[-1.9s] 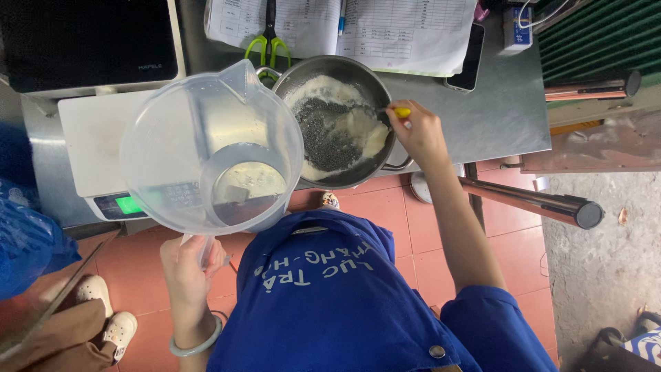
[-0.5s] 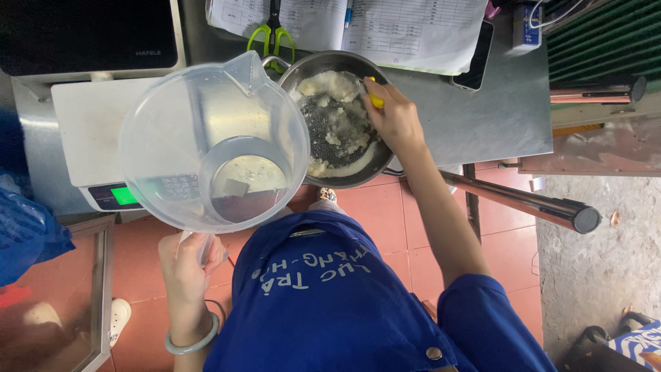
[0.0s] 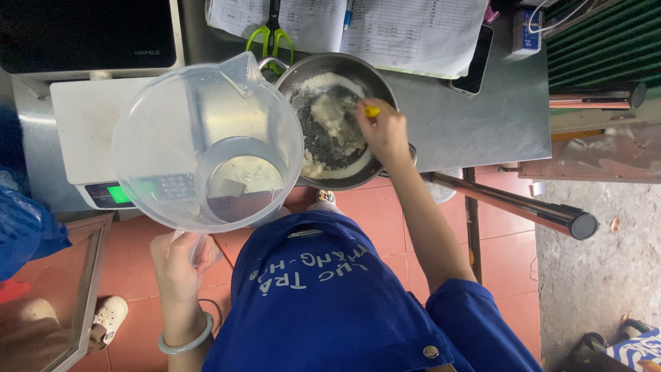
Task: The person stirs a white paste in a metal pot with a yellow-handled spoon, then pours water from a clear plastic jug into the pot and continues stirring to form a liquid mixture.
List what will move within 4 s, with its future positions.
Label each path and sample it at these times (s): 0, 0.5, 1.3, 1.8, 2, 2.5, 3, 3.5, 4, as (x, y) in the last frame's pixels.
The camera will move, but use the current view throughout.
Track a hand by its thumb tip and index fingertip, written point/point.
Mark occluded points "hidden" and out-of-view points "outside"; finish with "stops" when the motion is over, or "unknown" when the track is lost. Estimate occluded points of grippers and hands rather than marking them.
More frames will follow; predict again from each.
yellow-handled spoon: (362, 110) (352, 158) (342, 105) (342, 123) (359, 101) (341, 119) (345, 106) (349, 114) (385, 123)
right hand: (358, 110)/(359, 104) (358, 169)/(354, 161) (334, 104)/(340, 109) (330, 124)/(331, 121) (358, 96)/(361, 99) (338, 117)/(338, 111) (334, 104)/(337, 102) (352, 109)/(357, 110) (377, 108)/(385, 112)

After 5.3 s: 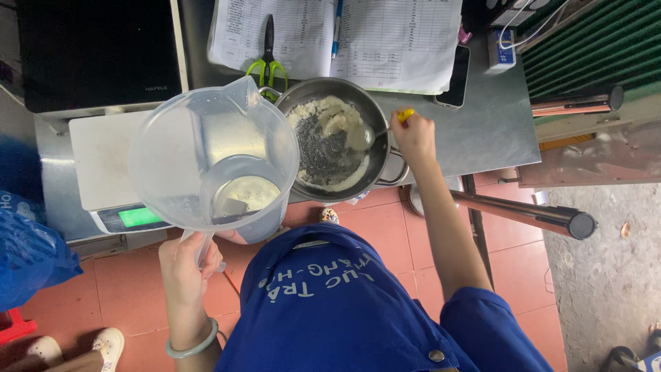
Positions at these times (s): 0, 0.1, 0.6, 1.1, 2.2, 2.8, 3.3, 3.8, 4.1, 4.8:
yellow-handled spoon: (388, 127) (382, 112) (350, 120) (349, 146) (352, 146) (343, 146) (374, 131) (360, 154) (364, 135) (342, 124)
left hand: (195, 232)/(212, 251) (196, 232)/(213, 252) (199, 236)/(223, 244) (197, 236)/(216, 253) (197, 238)/(215, 257) (196, 239)/(221, 247) (195, 235)/(207, 263) (195, 236)/(211, 256) (197, 237)/(209, 264) (195, 241)/(207, 268)
right hand: (389, 113)/(393, 117) (383, 108)/(385, 110) (354, 113)/(355, 114) (350, 132)/(357, 141) (353, 131)/(352, 131) (337, 128)/(343, 144) (361, 123)/(361, 143) (369, 139)/(373, 161) (362, 129)/(362, 149) (336, 121)/(337, 137)

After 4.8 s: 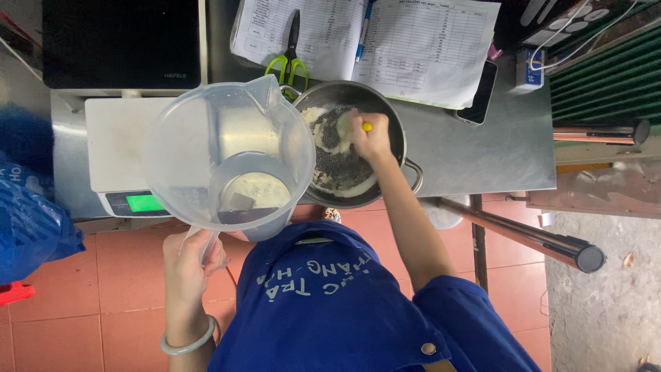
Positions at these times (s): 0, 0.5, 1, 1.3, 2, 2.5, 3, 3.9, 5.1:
clear plastic measuring jug: (231, 161) (231, 161) (228, 159) (227, 159) (227, 162) (226, 163) (229, 163) (229, 164) (292, 221)
yellow-handled spoon: (360, 126) (346, 121) (370, 167) (339, 164) (365, 162) (342, 143) (387, 138) (356, 140) (393, 127)
left hand: (201, 230)/(209, 257) (201, 230)/(209, 258) (199, 228)/(208, 254) (199, 231)/(208, 255) (199, 232)/(209, 255) (197, 232)/(209, 257) (201, 232)/(210, 257) (201, 231)/(223, 246) (267, 271)/(265, 299)
right hand: (355, 122)/(354, 138) (345, 113)/(343, 129) (358, 163)/(361, 174) (327, 154)/(330, 170) (356, 154)/(357, 167) (357, 98)/(358, 123) (441, 114)/(421, 132) (354, 125)/(355, 149) (393, 123)/(397, 119)

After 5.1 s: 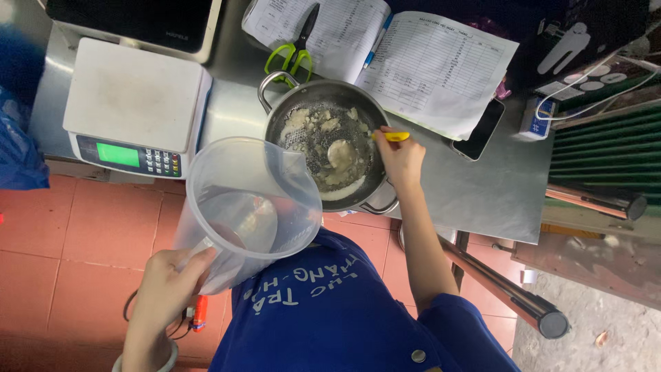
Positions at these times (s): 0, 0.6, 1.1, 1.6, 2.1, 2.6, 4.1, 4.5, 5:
clear plastic measuring jug: (248, 210) (258, 214) (268, 211) (275, 206) (277, 202) (278, 198) (219, 153) (209, 138) (215, 129)
yellow-handled spoon: (376, 139) (371, 146) (368, 147) (367, 147) (368, 149) (369, 148) (372, 145) (366, 147) (347, 139)
left hand: (207, 254)/(198, 283) (232, 241)/(216, 272) (245, 232)/(225, 264) (253, 223)/(232, 248) (257, 213)/(243, 229) (263, 205)/(246, 215) (152, 202)/(151, 235) (137, 180)/(138, 208) (143, 175)/(141, 201)
right hand: (376, 135)/(381, 132) (369, 140)/(374, 138) (368, 141)/(372, 140) (366, 142)/(370, 139) (366, 145)/(369, 142) (368, 144)/(371, 142) (370, 139)/(374, 140) (356, 139)/(361, 140) (350, 137)/(356, 136)

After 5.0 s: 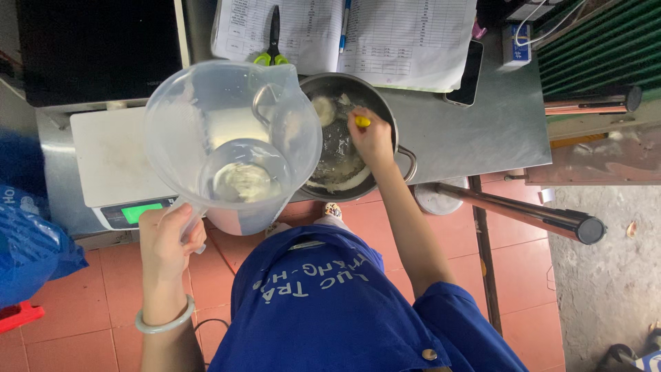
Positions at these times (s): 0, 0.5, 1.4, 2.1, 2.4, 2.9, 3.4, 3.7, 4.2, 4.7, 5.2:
clear plastic measuring jug: (233, 145) (238, 153) (223, 155) (224, 153) (225, 152) (231, 151) (230, 154) (225, 154) (221, 155) (218, 154) (211, 154)
yellow-handled spoon: (353, 118) (375, 162) (350, 158) (355, 146) (349, 150) (348, 127) (354, 151) (347, 145) (382, 143) (374, 112) (363, 144)
left hand: (183, 207)/(188, 233) (189, 220)/(190, 247) (178, 224)/(185, 249) (184, 222)/(190, 247) (186, 219)/(192, 245) (190, 217)/(198, 244) (191, 220)/(197, 246) (187, 221)/(192, 247) (184, 218)/(191, 244) (181, 222)/(186, 242) (175, 223)/(181, 247)
right hand: (356, 116)/(360, 112) (372, 159)/(376, 155) (347, 154)/(348, 148) (354, 150)/(353, 143) (341, 151)/(341, 146) (343, 127)/(344, 123) (350, 145)/(352, 143) (353, 138)/(354, 137) (370, 138)/(373, 138) (379, 126)/(379, 108) (370, 176)/(368, 157)

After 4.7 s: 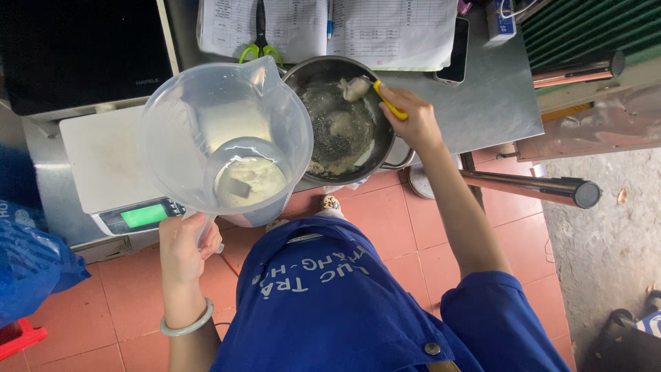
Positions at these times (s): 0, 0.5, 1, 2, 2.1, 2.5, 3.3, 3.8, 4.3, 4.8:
yellow-handled spoon: (379, 92) (369, 126) (372, 147) (374, 156) (372, 166) (371, 167) (368, 167) (357, 105) (380, 154) (375, 162)
left hand: (198, 214)/(205, 234) (192, 216)/(200, 240) (188, 216)/(196, 240) (190, 212)/(197, 236) (191, 211)/(197, 235) (190, 209)/(194, 236) (186, 207)/(189, 236) (189, 212)/(191, 239) (187, 210)/(192, 237) (186, 207)/(189, 236)
right hand: (385, 106)/(384, 87) (378, 158)/(375, 139) (376, 171)/(375, 155) (375, 163)/(380, 171) (372, 172)/(369, 182) (370, 170)/(377, 189) (366, 168)/(377, 187) (368, 123)/(362, 94) (390, 167)/(387, 148) (383, 177)/(383, 158)

